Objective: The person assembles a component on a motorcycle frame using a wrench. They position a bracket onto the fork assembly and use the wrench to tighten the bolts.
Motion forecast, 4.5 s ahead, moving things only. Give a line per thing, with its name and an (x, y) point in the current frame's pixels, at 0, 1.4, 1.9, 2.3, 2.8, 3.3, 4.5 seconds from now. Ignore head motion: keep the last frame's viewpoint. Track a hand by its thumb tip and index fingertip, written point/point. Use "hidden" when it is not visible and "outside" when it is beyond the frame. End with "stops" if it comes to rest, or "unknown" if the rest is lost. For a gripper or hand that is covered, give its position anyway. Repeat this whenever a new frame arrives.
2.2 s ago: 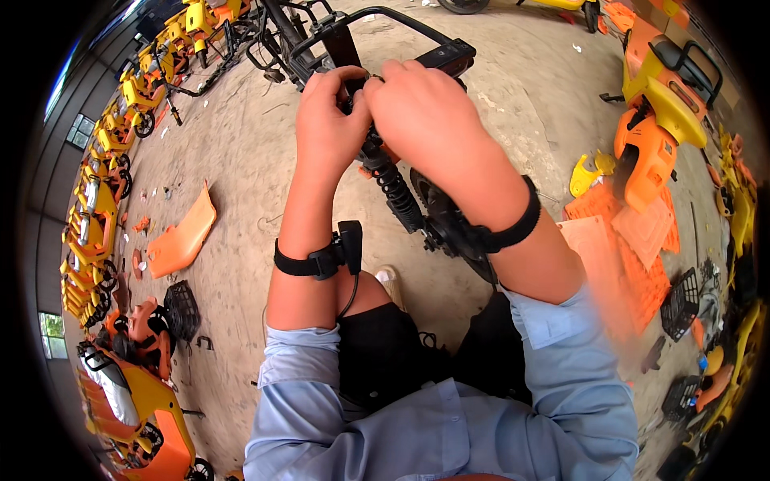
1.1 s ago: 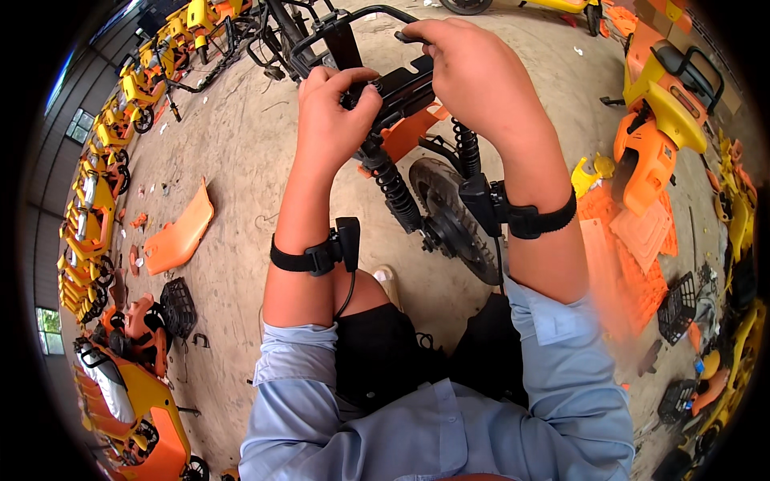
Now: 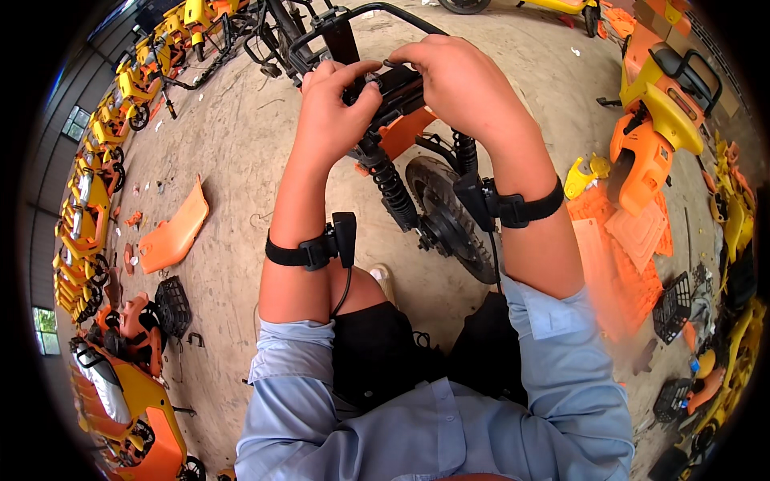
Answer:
metal ring wrench: (395, 64) (371, 78) (378, 74) (385, 70) (375, 82) (388, 65) (384, 80)
black scooter frame with wheel and shocks: (391, 115) (385, 119) (357, 128) (388, 117) (379, 127) stops
left hand: (381, 86)/(370, 76) (350, 80)/(353, 65) (331, 71)/(337, 68) (372, 90)/(364, 73) (375, 114)/(359, 89) (379, 109)/(361, 91) (380, 106)/(364, 87)
right hand: (431, 73)/(400, 59) (418, 74)/(384, 72) (386, 108)/(385, 95) (427, 74)/(393, 67) (408, 95)/(390, 84) (431, 73)/(391, 59) (420, 79)/(386, 75)

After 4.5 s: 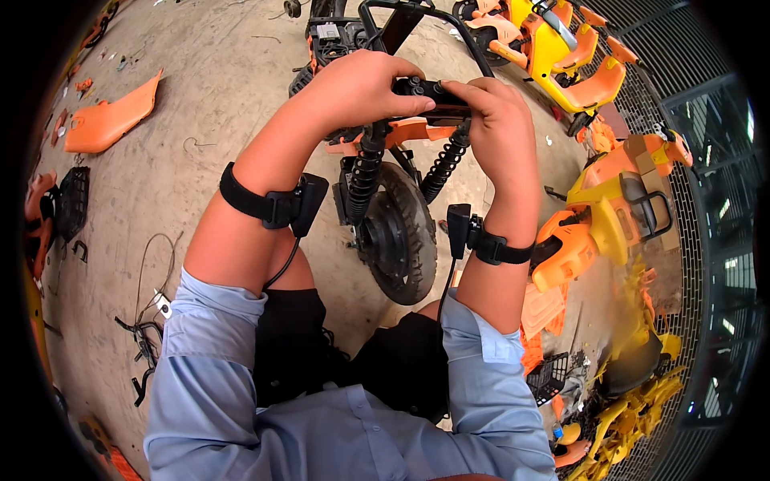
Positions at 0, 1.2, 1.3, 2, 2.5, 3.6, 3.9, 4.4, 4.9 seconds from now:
metal ring wrench: (443, 88) (465, 88) (465, 88) (455, 89) (460, 83) (444, 85) (442, 85) (468, 92) (463, 95)
left hand: (423, 106)/(414, 80) (425, 107)/(414, 81) (425, 106)/(414, 81) (422, 106)/(415, 82) (422, 104)/(413, 80) (423, 104)/(412, 77) (423, 105)/(413, 80) (425, 106)/(412, 78) (422, 111)/(436, 69)
right hand: (471, 107)/(449, 86) (441, 87)/(442, 81) (442, 86)/(444, 82) (429, 86)/(447, 96) (475, 94)/(465, 82) (470, 99)/(452, 83) (468, 99)/(449, 85) (461, 100)/(460, 89) (476, 101)/(482, 111)

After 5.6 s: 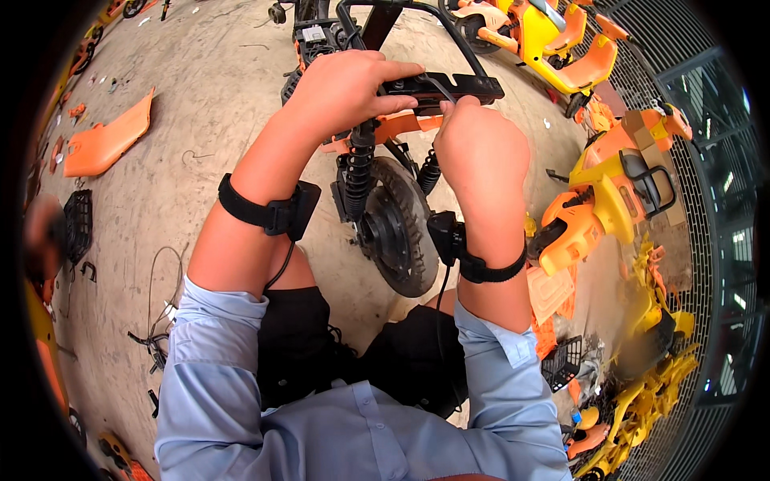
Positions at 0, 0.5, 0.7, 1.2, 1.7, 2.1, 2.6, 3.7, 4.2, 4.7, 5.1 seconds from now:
metal ring wrench: (444, 91) (446, 86) (452, 83) (440, 83) (437, 86) (440, 89) (440, 89) (445, 82) (432, 80) stops
left hand: (406, 101)/(418, 68) (403, 101)/(416, 66) (405, 101)/(417, 66) (405, 102)/(415, 68) (403, 103)/(414, 68) (404, 101)/(417, 68) (405, 102)/(415, 69) (404, 101)/(411, 70) (407, 104)/(409, 73) (388, 113)/(394, 70) (392, 106)/(402, 71)
right hand: (451, 107)/(462, 124) (461, 103)/(469, 114) (465, 96)/(468, 105) (453, 95)/(466, 107) (452, 114)/(459, 118) (456, 118)/(460, 121) (449, 111)/(456, 122) (458, 97)/(462, 97) (419, 90)/(449, 93) (403, 105)/(450, 100) (409, 101)/(450, 108)

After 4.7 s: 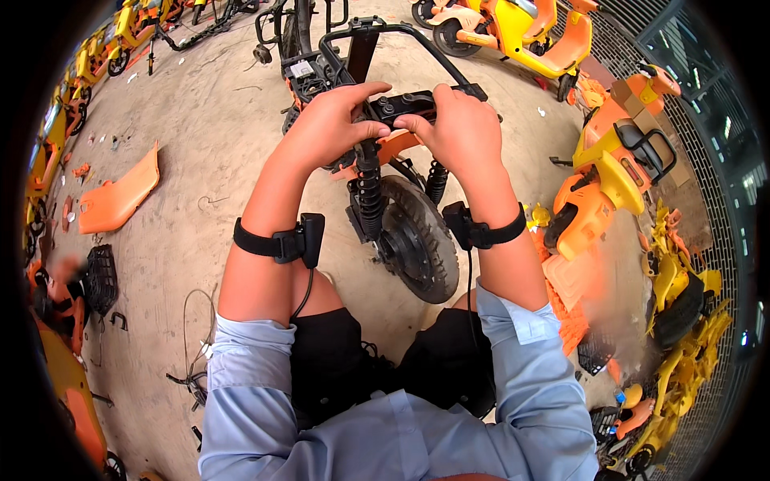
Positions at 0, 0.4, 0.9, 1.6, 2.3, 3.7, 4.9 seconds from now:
metal ring wrench: (421, 97) (422, 97) (429, 99) (503, 138) (485, 118) (481, 124) (478, 138)
black scooter frame with wheel and shocks: (392, 136) (390, 134) (396, 131) (428, 120) (423, 115) (424, 120) (431, 118)
left hand: (387, 135)/(384, 95) (390, 128)/(392, 94) (387, 114)/(384, 92) (367, 43)/(386, 57) (463, 68)/(446, 64) (456, 80)/(458, 77) (465, 79)/(454, 73)
right hand: (399, 125)/(439, 112) (403, 120)/(441, 119) (429, 108)/(449, 111) (502, 126)/(491, 131) (481, 115)/(469, 123) (477, 122)/(467, 133) (474, 134)/(466, 144)

